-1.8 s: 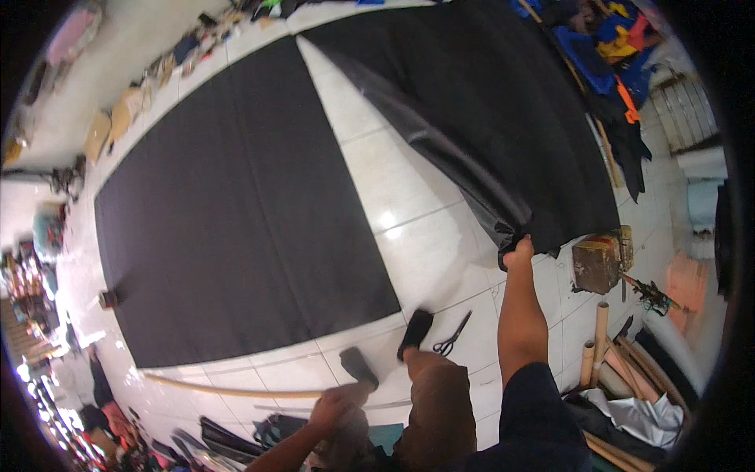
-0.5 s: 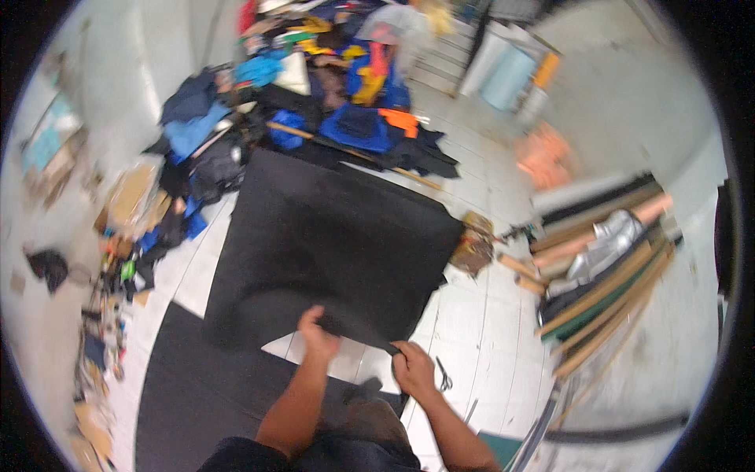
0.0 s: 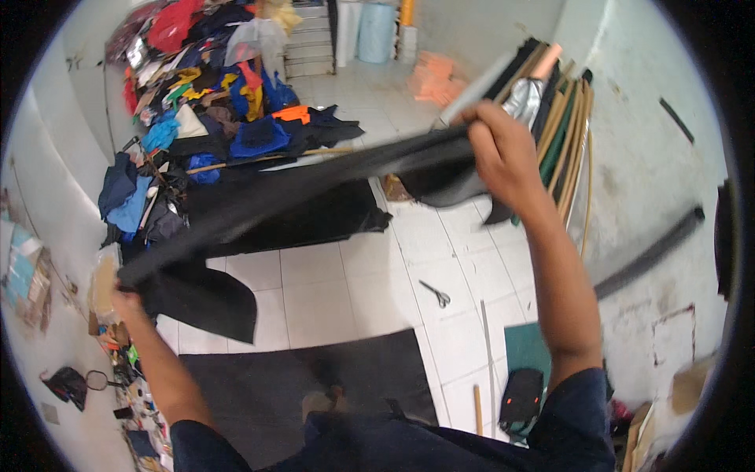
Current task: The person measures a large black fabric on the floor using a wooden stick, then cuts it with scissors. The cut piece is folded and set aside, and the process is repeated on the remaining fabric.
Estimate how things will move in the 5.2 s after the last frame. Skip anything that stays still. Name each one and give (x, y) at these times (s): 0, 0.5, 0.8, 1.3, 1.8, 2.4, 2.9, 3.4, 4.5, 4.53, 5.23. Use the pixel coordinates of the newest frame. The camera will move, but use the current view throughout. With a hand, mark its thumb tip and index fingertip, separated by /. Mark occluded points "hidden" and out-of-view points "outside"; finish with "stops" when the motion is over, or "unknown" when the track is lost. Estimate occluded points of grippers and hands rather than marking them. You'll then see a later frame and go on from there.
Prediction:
large black fabric sheet: (301, 195) (342, 336) (318, 414) outside outside outside outside outside outside outside outside
left hand: (113, 279)/(114, 272) (132, 423)/(137, 412) outside outside outside unknown
right hand: (474, 133)/(462, 125) (498, 402)/(495, 396) outside outside outside outside unknown

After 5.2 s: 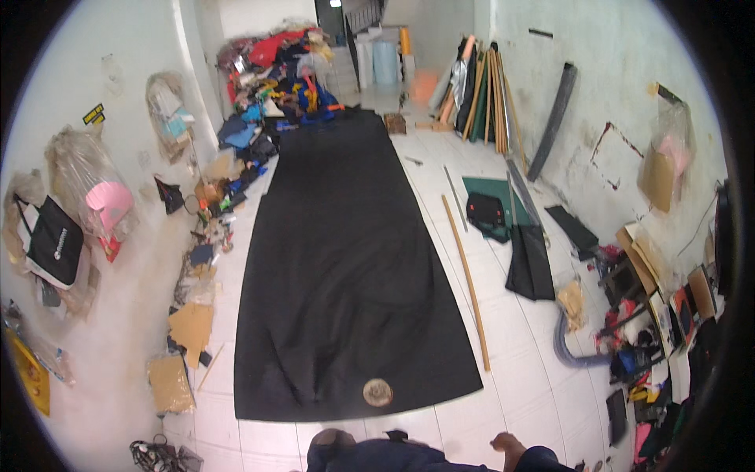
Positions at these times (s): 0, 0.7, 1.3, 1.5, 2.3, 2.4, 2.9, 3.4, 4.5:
large black fabric sheet: (340, 242) (340, 242) (340, 242) (344, 330) (328, 324) (334, 329) (337, 331) (357, 285) (348, 327)
left hand: (306, 465)/(305, 470) outside (299, 430)/(298, 427) (285, 414)/(284, 411) (232, 370)/(230, 369) (221, 373)/(217, 370) (261, 407)/(258, 406) (209, 376)/(212, 373) (279, 403)/(280, 403)
right hand: (487, 442)/(493, 441) outside (393, 371)/(387, 363) (383, 361)/(375, 357) (475, 357)/(472, 353) (471, 364)/(466, 360) (469, 369)/(471, 363) (490, 316)/(491, 310) (435, 396)/(440, 392)

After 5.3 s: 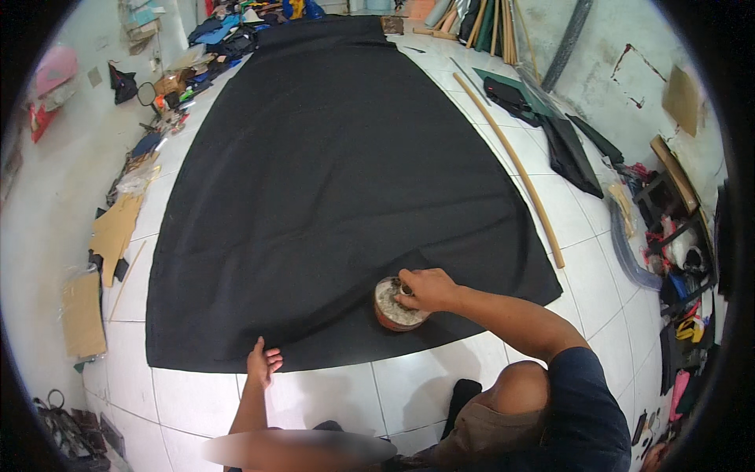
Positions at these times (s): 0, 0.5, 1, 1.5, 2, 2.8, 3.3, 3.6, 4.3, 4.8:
large black fabric sheet: (336, 165) (367, 202) (394, 205) (414, 193) (401, 212) (410, 210) (410, 215) (405, 214) (366, 246) (314, 253)
round rusty can weight: (400, 303) (425, 390) (428, 398) stops
left hand: (258, 338)/(269, 345) (256, 342)/(262, 347) (242, 342)/(246, 348) (178, 296)/(174, 290) (219, 357)/(222, 357) (227, 364)/(226, 360) (220, 362)/(221, 361) (217, 362)/(221, 362) (221, 363)/(229, 373) (237, 368)/(239, 372)
right hand: (399, 303)/(405, 285) (422, 397)/(425, 379) (510, 284)/(513, 299) (556, 162)/(564, 160) (538, 286)/(536, 294) (550, 294)/(549, 307) (552, 295)/(551, 308) (542, 289)/(550, 285) (513, 292)/(517, 277) (457, 339)/(454, 321)

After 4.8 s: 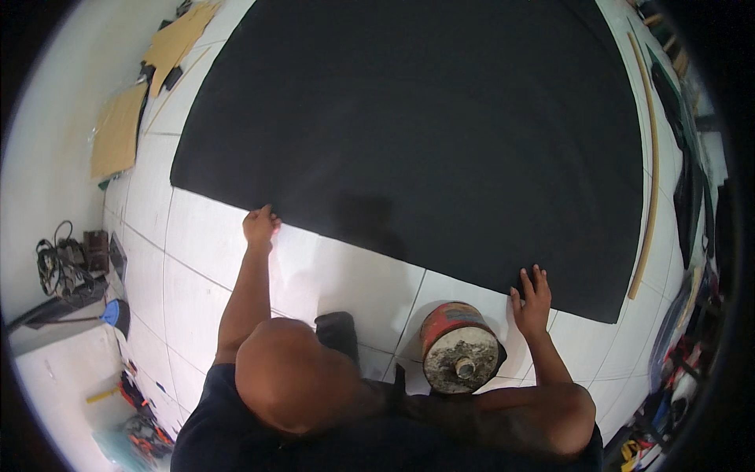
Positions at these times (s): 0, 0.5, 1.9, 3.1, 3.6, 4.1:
large black fabric sheet: (425, 106) (388, 83) (443, 5) stops
round rusty can weight: (460, 349) (460, 349) (460, 349) (503, 251) (490, 237) (490, 237)
left hand: (268, 204)/(269, 210) (236, 182)/(240, 195) (342, 217)/(320, 186) (333, 242)/(320, 189) (515, 363)/(499, 315) (98, 177)/(129, 144)
right hand: (515, 291)/(525, 271) (517, 305)/(533, 272) (518, 293)/(535, 273) (508, 251)/(526, 247) (546, 412)/(558, 397) outside

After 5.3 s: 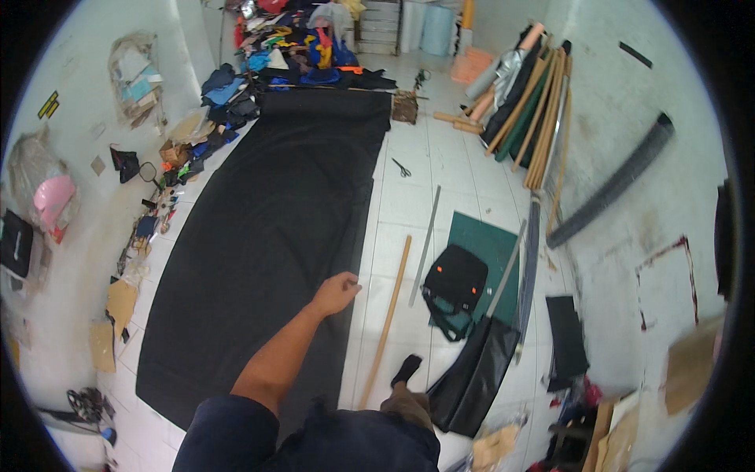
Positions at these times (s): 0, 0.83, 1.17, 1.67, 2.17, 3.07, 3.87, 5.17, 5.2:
large black fabric sheet: (277, 236) (277, 236) (277, 236) (277, 236) (277, 236) (318, 202) (333, 193) (319, 203) (318, 203)
left hand: (355, 287)/(350, 279) (373, 223)/(368, 230) (384, 161)/(381, 168) (440, 145)/(440, 152) (378, 199)/(379, 206) (351, 239)/(352, 246) (364, 256)/(365, 258) (362, 251)/(362, 252) (363, 251)/(363, 252)
right hand: (459, 448)/(454, 455) (448, 220)/(451, 223) (401, 150)/(400, 153) (437, 126)/(441, 129) (383, 153)/(390, 155) (369, 122)/(366, 120) (373, 158)/(378, 160) (376, 188)/(368, 187) (376, 187)/(368, 185)

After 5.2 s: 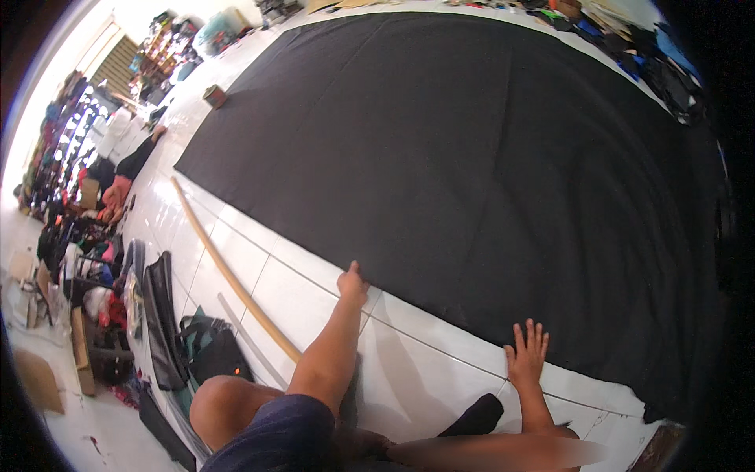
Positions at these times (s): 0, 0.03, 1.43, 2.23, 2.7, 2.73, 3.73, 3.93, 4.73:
large black fabric sheet: (466, 171) (466, 168) (399, 137) stops
long wooden stick: (226, 271) (226, 271) (298, 182) (410, 93) (418, 133) (418, 146) (507, 189) (568, 179) (389, 169)
left hand: (351, 260)/(358, 263) (353, 262)/(359, 266) (340, 255)/(345, 254) unknown
right hand: (507, 347)/(518, 325) (511, 349)/(523, 327) (367, 269)/(382, 245) (501, 168)/(503, 151) (479, 231)/(484, 209) (481, 251)/(486, 229) (541, 345)/(555, 327) (572, 345)/(588, 330) (471, 288)/(477, 261)

